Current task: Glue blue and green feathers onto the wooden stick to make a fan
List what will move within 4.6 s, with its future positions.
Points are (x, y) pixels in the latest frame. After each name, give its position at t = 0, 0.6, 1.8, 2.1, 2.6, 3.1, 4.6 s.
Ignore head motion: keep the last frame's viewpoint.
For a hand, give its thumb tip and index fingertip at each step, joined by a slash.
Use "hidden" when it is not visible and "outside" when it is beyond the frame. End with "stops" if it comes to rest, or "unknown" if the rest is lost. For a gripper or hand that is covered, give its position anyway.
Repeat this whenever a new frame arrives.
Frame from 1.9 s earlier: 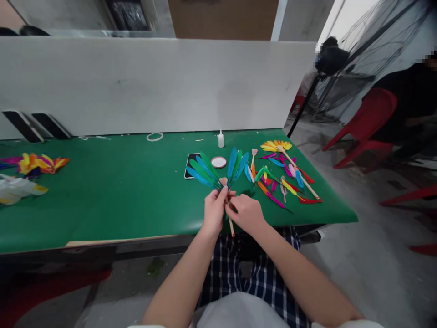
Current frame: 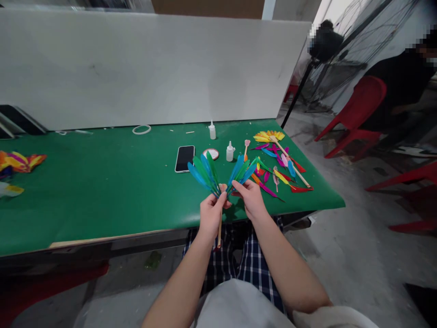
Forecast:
right hand: (234, 182)/(233, 183) (231, 183)/(230, 186) (232, 185)/(231, 187) (231, 186)/(230, 187) (231, 186)/(230, 186) (230, 187)/(230, 190) (230, 190)/(230, 190)

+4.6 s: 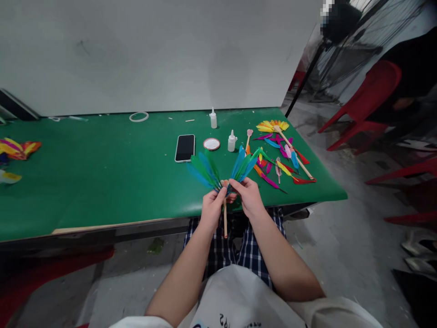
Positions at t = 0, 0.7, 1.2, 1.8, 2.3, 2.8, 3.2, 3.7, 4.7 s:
blue and green feather fan on wooden stick: (225, 186) (225, 187) (225, 188) (224, 188) (223, 188) (224, 187) (218, 185) (235, 178) (240, 175)
left hand: (226, 188)/(231, 191) (230, 190)/(232, 187) (232, 192)/(235, 192) (231, 191)/(235, 193) (229, 191)/(232, 191) (229, 191)/(233, 191) (224, 187)/(225, 184) (215, 186)/(228, 189) (218, 186)/(221, 179)
right hand: (231, 180)/(232, 181) (231, 182)/(232, 184) (231, 183)/(231, 183) (230, 183)/(231, 185) (238, 179)/(237, 182) (238, 179)/(235, 184) (236, 188)/(231, 184) (240, 197)/(240, 194) (245, 195)/(242, 191)

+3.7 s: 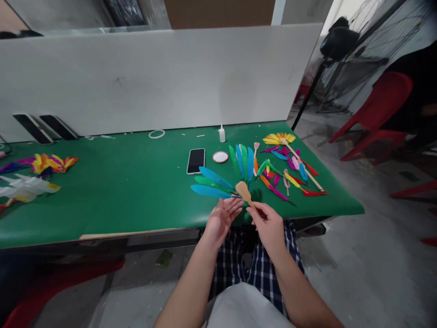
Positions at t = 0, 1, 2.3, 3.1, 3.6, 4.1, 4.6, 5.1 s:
blue and green feather fan on wooden stick: (242, 190) (248, 186) (241, 198) (240, 199) (233, 195) (250, 184) stops
left hand: (224, 197)/(236, 200) (227, 196)/(229, 190) (246, 204)/(245, 200) (244, 205)/(243, 199) (238, 200)/(240, 197) (222, 206)/(225, 209) (222, 209)/(221, 216) (248, 227)/(247, 244)
right hand: (248, 208)/(248, 205) (253, 206)/(250, 202) (259, 196)/(261, 199) (259, 197)/(257, 198) (243, 221)/(236, 223) (260, 211)/(259, 207) stops

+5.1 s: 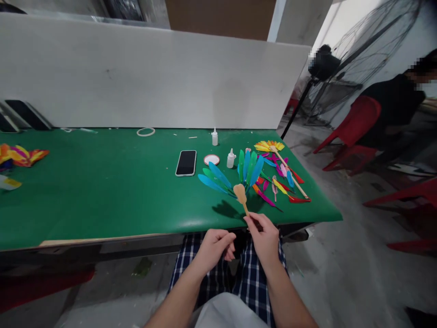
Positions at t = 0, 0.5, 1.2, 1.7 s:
left hand: (237, 233)/(235, 250) (227, 225)/(232, 231) (228, 224)/(231, 220) (228, 223)/(231, 214)
right hand: (248, 219)/(246, 216) (247, 220)/(245, 216) (248, 218)/(244, 215) (244, 216)/(236, 221)

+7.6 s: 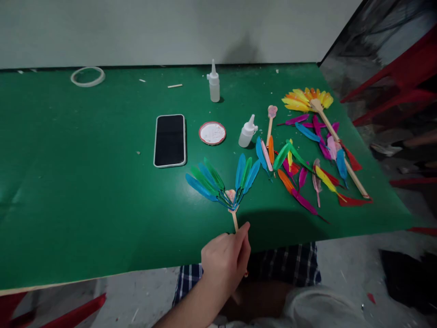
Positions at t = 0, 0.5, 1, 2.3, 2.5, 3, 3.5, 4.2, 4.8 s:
green feather: (281, 157) (281, 157) (281, 157) (281, 149) (322, 134) (417, 136) (295, 158) (232, 165) (228, 168)
left hand: (243, 238)/(249, 226) (242, 238)/(248, 226) (241, 237)/(249, 225) (249, 232)/(255, 222) (249, 232)/(255, 221) (248, 232)/(254, 221) (252, 215)/(249, 201) (237, 162)/(230, 157) (230, 163)/(228, 140)

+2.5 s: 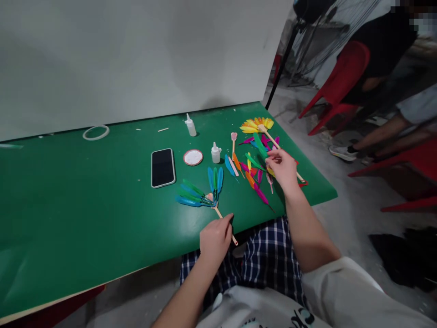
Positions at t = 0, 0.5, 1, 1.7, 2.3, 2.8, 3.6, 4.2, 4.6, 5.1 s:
green feather: (261, 147) (304, 140) (241, 163) (207, 176) (206, 179) stops
left hand: (228, 223)/(232, 215) (227, 223)/(232, 215) (222, 205)/(222, 198) (210, 173)/(206, 171) (207, 175)/(204, 160) (207, 175)/(204, 161) (206, 175)/(204, 162) (208, 177)/(208, 170) (208, 177)/(207, 168) (207, 176)/(206, 165)
right hand: (268, 159)/(267, 155) (309, 155)/(313, 147) (248, 183)/(249, 173) (229, 193)/(226, 189) (216, 202)/(214, 195) (214, 204)/(211, 197) (215, 203)/(211, 197) (214, 210)/(213, 197) stops

